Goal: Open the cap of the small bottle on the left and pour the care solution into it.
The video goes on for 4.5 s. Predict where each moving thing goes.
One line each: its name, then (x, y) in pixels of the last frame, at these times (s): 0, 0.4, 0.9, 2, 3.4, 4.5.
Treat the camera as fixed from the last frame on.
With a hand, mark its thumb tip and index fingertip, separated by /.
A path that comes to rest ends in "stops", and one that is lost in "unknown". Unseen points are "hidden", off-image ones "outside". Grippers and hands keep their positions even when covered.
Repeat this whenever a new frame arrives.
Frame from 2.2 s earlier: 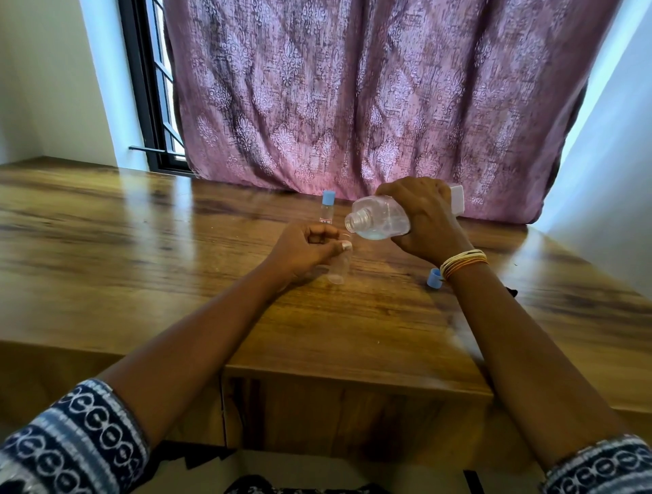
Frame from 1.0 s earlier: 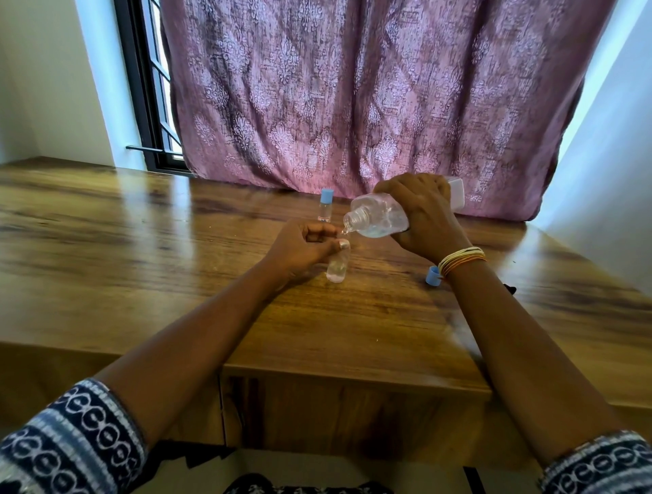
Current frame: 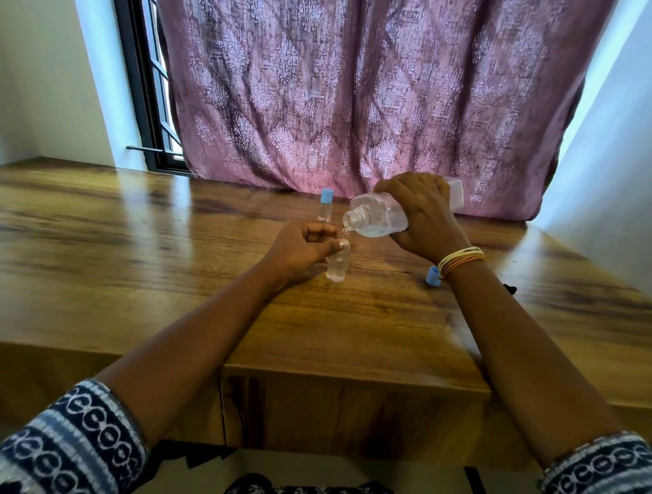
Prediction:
small blue cap: (433, 276) (433, 276) (433, 276) (433, 276) (350, 232) (350, 233)
left hand: (342, 248)/(342, 236) (343, 248)/(342, 237) (344, 245)/(348, 233) (349, 246)/(353, 235) (350, 259)/(354, 248) (346, 264)/(349, 250)
right hand: (381, 221)/(378, 192) (380, 225)/(377, 193) (380, 212)/(409, 170) (408, 262)/(424, 245) (368, 238)/(346, 214) (353, 246)/(353, 212)

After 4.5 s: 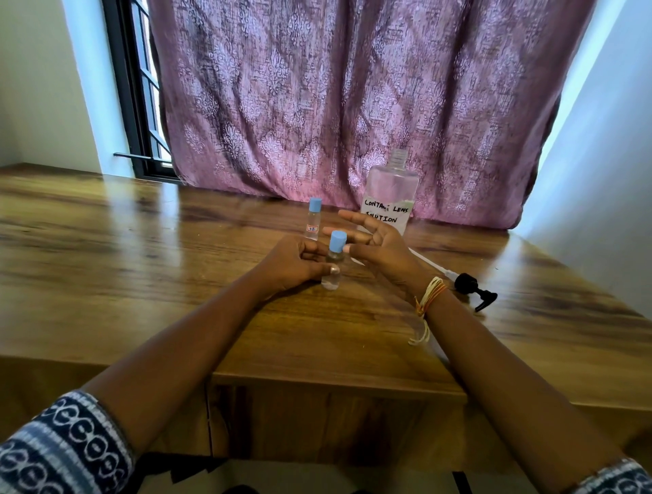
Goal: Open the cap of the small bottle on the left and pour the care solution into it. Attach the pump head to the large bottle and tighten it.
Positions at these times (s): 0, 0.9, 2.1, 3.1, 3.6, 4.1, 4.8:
small clear bottle: (332, 271) (333, 271) (333, 271) (318, 245) (324, 244) stops
small blue cap: (337, 241) (337, 242) (338, 243) (320, 220) stops
black pump head with tube: (468, 285) (468, 285) (468, 285) (468, 285) (450, 273) (489, 259) (595, 135)
left hand: (333, 272)/(337, 258) (334, 272)/(339, 257) (334, 273)/(340, 258) (324, 239)/(300, 224) (374, 271)/(367, 258) (375, 227)/(363, 211) (406, 162)/(393, 179)
right hand: (340, 254)/(340, 220) (343, 241)/(338, 220) (335, 252)/(334, 230) (349, 277)/(338, 268) (449, 274)/(463, 265) (470, 260)/(474, 260) (557, 139)/(560, 130)

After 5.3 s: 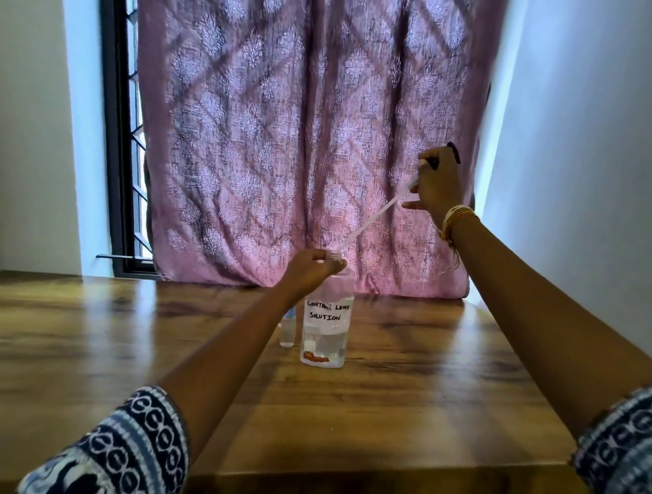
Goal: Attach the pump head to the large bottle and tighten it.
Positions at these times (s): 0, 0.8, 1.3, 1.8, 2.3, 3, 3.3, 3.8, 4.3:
black pump head with tube: (433, 163) (333, 240) (333, 242) (334, 245) (334, 247) (337, 248) (338, 248) (347, 247) (338, 247)
left hand: (343, 263)/(340, 268) (341, 262)/(337, 268) (342, 275)/(329, 265) (341, 278)/(327, 265) (341, 281)/(329, 266) (341, 282)/(330, 274) (342, 281)/(330, 273) (346, 283)/(335, 268) (340, 282)/(330, 272)
right hand: (427, 165)/(422, 158) (329, 255)/(320, 244) (316, 253)/(318, 245) (328, 239)/(326, 244) (333, 252)/(325, 239) (334, 256)/(328, 242) (333, 250)/(324, 245) (325, 260)/(331, 251) (333, 260)/(329, 248)

